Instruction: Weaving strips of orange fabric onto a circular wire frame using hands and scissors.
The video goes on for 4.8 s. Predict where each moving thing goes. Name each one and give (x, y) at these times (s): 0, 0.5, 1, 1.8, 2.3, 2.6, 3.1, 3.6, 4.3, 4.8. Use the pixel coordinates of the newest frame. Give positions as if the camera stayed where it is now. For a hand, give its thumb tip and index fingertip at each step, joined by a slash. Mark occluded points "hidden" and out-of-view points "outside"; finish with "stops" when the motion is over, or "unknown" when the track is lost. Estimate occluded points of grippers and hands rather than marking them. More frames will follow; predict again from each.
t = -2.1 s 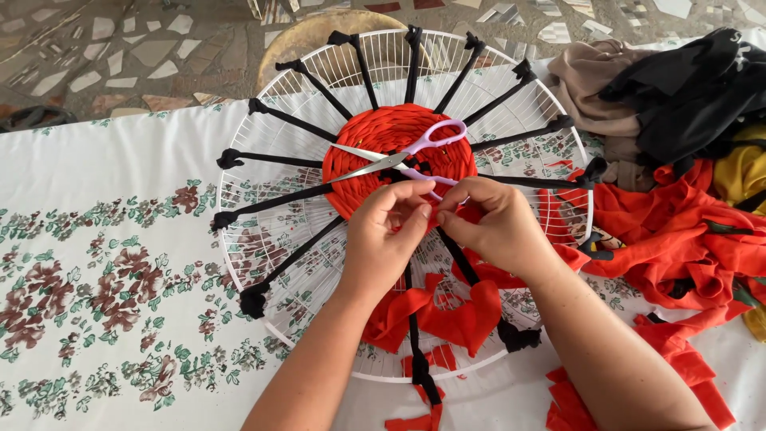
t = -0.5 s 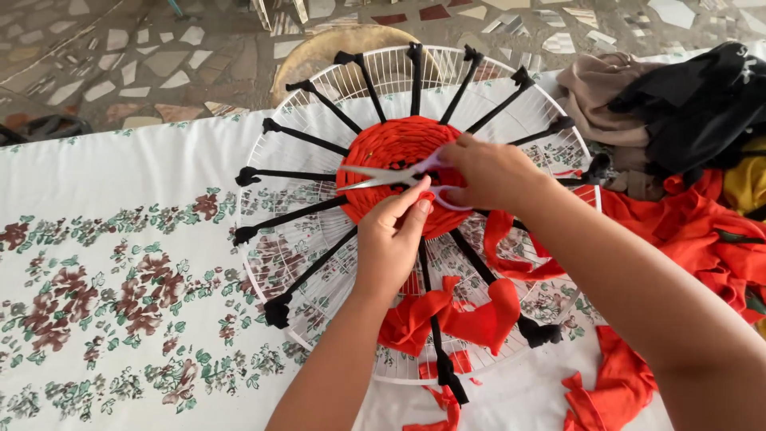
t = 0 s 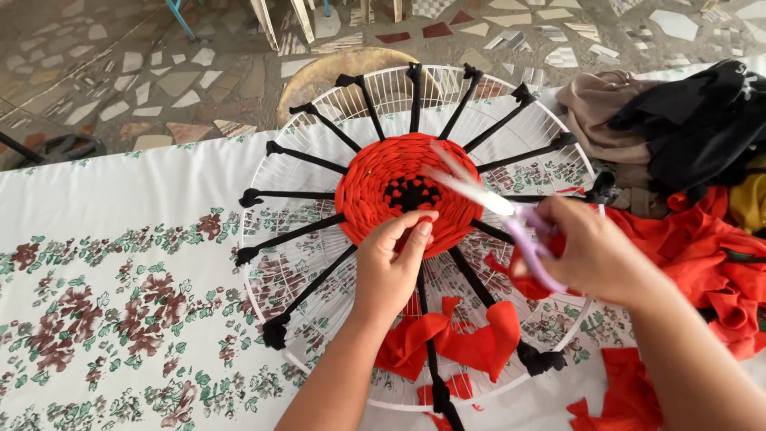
scissors with lilac handles: (503, 207) (481, 238) (476, 241) (466, 195) (456, 198) stops
long orange fabric strip: (503, 266) (522, 258) (517, 264) (529, 269) (456, 261) (485, 264) (482, 256) (477, 261) stops
left hand: (430, 230)/(433, 218) (437, 232)/(441, 225) (436, 232)/(439, 230) (426, 222)/(423, 201) (437, 234)/(413, 195) (441, 233)/(431, 230) (440, 227)/(426, 227) (447, 235)/(441, 226) (454, 251)/(450, 245) (451, 254)/(441, 214)
right hand: (523, 247)/(532, 235) (495, 297)/(521, 248) (496, 291)/(523, 261) (504, 234)/(506, 183) (442, 238)/(432, 221) (450, 219)/(448, 217) (465, 221)/(469, 174) (458, 215)/(451, 211) (458, 215)/(449, 214) (460, 221)/(451, 209)

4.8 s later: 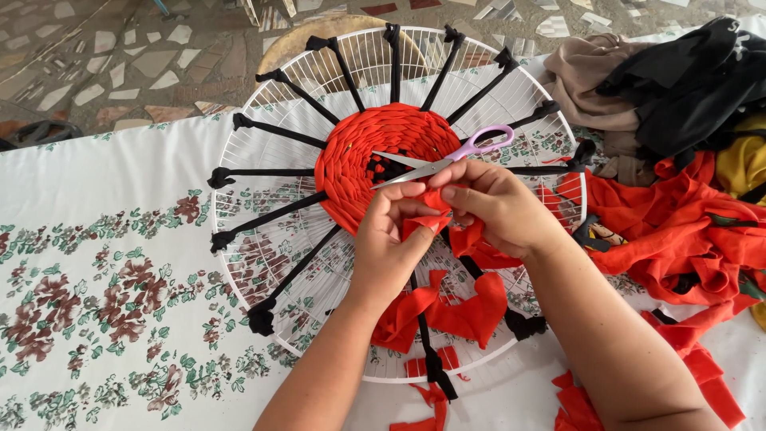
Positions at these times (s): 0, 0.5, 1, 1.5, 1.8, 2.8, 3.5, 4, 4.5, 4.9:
long orange fabric strip: (464, 239) (464, 242) (472, 233) (458, 216) (460, 243) (454, 235) (439, 242) (426, 220) (427, 221) (445, 252)
left hand: (437, 229)/(426, 189) (414, 206)/(389, 209) (429, 214)/(398, 210) (417, 204)/(384, 208) (417, 202)/(386, 208) (420, 211)/(430, 208) (414, 208)/(412, 212) (383, 194)/(388, 194) (400, 207)/(402, 209) (417, 218)/(422, 222)
right hand: (445, 195)/(436, 184) (441, 201)/(436, 210) (460, 182)/(449, 175) (429, 223)/(427, 200) (433, 209)/(429, 203) (449, 195)/(441, 201) (433, 203)/(430, 207) (447, 243)/(419, 188) (441, 218)/(437, 222) (473, 226)/(454, 199)

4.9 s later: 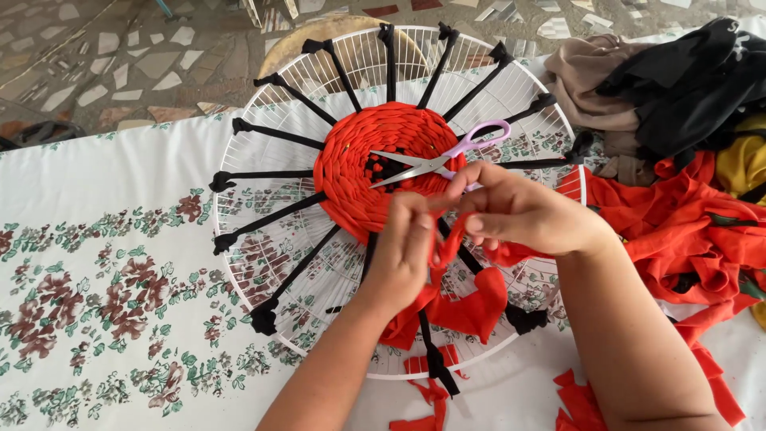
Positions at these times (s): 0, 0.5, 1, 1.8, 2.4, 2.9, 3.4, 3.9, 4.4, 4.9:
long orange fabric strip: (445, 249) (429, 196) (464, 170) (411, 230) (483, 184) (446, 242) (438, 248) (436, 251) (430, 250) (431, 247)
left hand: (417, 216)/(422, 219) (416, 217)/(409, 222) (327, 199)/(332, 199) (370, 199)/(373, 199) (376, 204)/(381, 203) (405, 207)/(408, 209) (432, 218)/(421, 204) (417, 203)/(421, 197) (408, 196)/(408, 204) (420, 202)/(421, 206)
right hand: (472, 222)/(453, 196) (469, 203)/(450, 182) (599, 96)/(596, 95) (579, 106)/(579, 104) (600, 106)/(581, 70) (442, 204)/(436, 193) (430, 198)/(430, 194) (426, 201)/(428, 194) (425, 218)/(416, 196) (427, 195)/(436, 191)

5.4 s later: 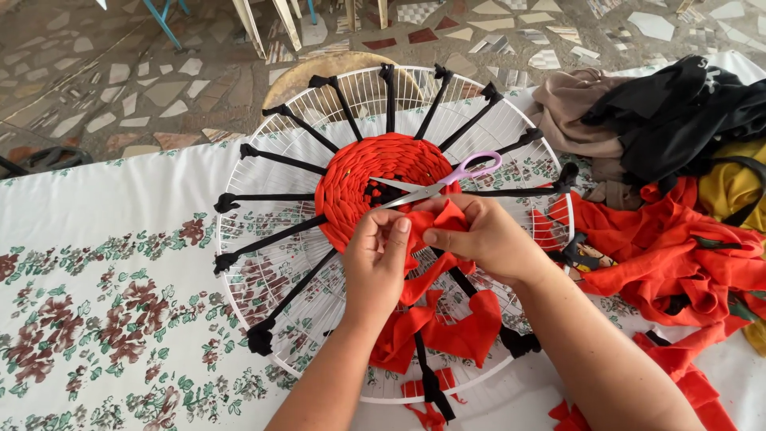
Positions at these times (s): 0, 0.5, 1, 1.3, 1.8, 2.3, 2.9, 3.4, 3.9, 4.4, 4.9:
long orange fabric strip: (426, 273) (426, 271) (427, 269) (430, 266) (426, 268) (421, 262) (431, 255) (423, 269) (461, 228) (443, 209) (511, 172)
left hand: (407, 221)/(408, 224) (439, 239)/(428, 233) (412, 218)/(420, 223) (438, 245)/(436, 239) (420, 224)/(420, 218) (422, 224)/(419, 226) (416, 225)/(431, 235) (424, 226)/(424, 240) (411, 223)/(415, 227) (395, 218)/(402, 228) (385, 207)/(392, 217)
right hand: (423, 238)/(424, 215) (435, 230)/(444, 234) (454, 195)/(436, 193) (433, 216)/(433, 205) (431, 224)/(427, 220) (435, 204)/(431, 228) (427, 212)/(432, 181) (437, 227)/(433, 225) (511, 194)/(496, 176) (500, 186)/(486, 182) (633, 141)/(635, 157)

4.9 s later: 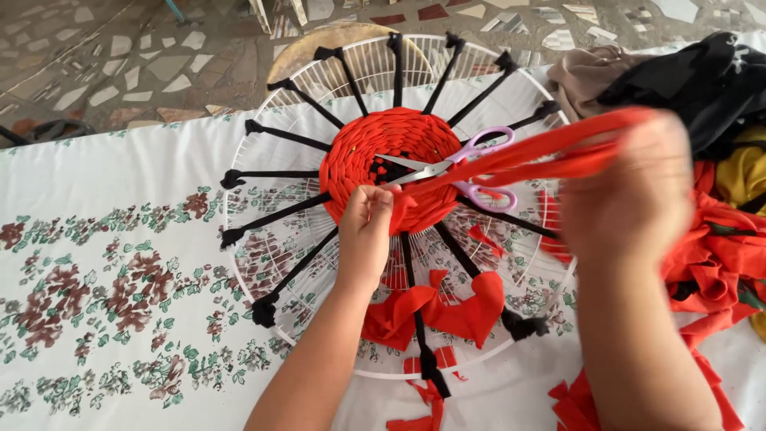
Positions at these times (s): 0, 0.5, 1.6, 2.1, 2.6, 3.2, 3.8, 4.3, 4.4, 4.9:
scissors with lilac handles: (436, 169) (436, 169) (436, 169) (436, 169) (436, 169) (436, 169) (436, 169) (433, 208) (452, 163) (442, 161)
round white wire frame with weaving: (394, 171) (394, 171) (394, 171) (394, 178) (401, 179) (413, 181) stops
long orange fabric strip: (521, 156) (479, 193) (477, 200) (423, 217) (414, 253) (417, 260) (368, 240) (379, 260) (385, 265) (387, 255)
left hand: (390, 191)/(397, 202) (423, 216)/(423, 211) (449, 237)/(458, 242) (349, 233)/(346, 232) (382, 265)/(382, 269) (384, 283)/(397, 262) (393, 257)/(383, 241) (362, 275)/(370, 265) (363, 274)/(369, 274) (389, 267)/(400, 291)
right hand: (649, 123)/(650, 139) (427, 226)/(444, 232) (510, 150)/(508, 191) (487, 225)/(480, 212) (472, 304)/(456, 308) (447, 261)/(427, 240) (391, 289)/(381, 262) (461, 230)/(443, 225) (473, 190)/(453, 178) (442, 210)/(429, 206)

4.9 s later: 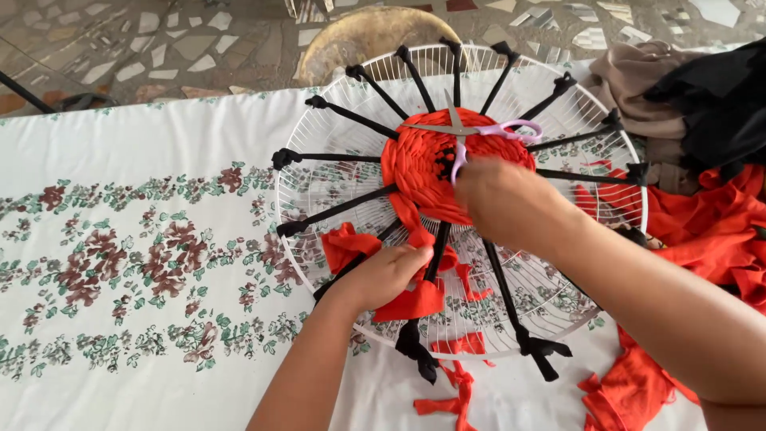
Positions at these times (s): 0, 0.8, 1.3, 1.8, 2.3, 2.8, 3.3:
long orange fabric strip: (419, 239) (486, 231) (445, 268) (441, 246) (497, 233) (481, 257) (479, 264)
left hand: (422, 251)/(428, 277) (359, 273)/(373, 216) (445, 266)/(439, 248) (478, 311)/(471, 297) (352, 265)/(386, 263) (488, 301)/(469, 252) (477, 281)/(473, 260)
right hand: (475, 198)/(462, 194) (524, 240)/(495, 219) (507, 322)/(454, 308) (490, 292)/(484, 270) (529, 236)/(517, 223) (532, 240)/(520, 247) (474, 284)/(476, 267)

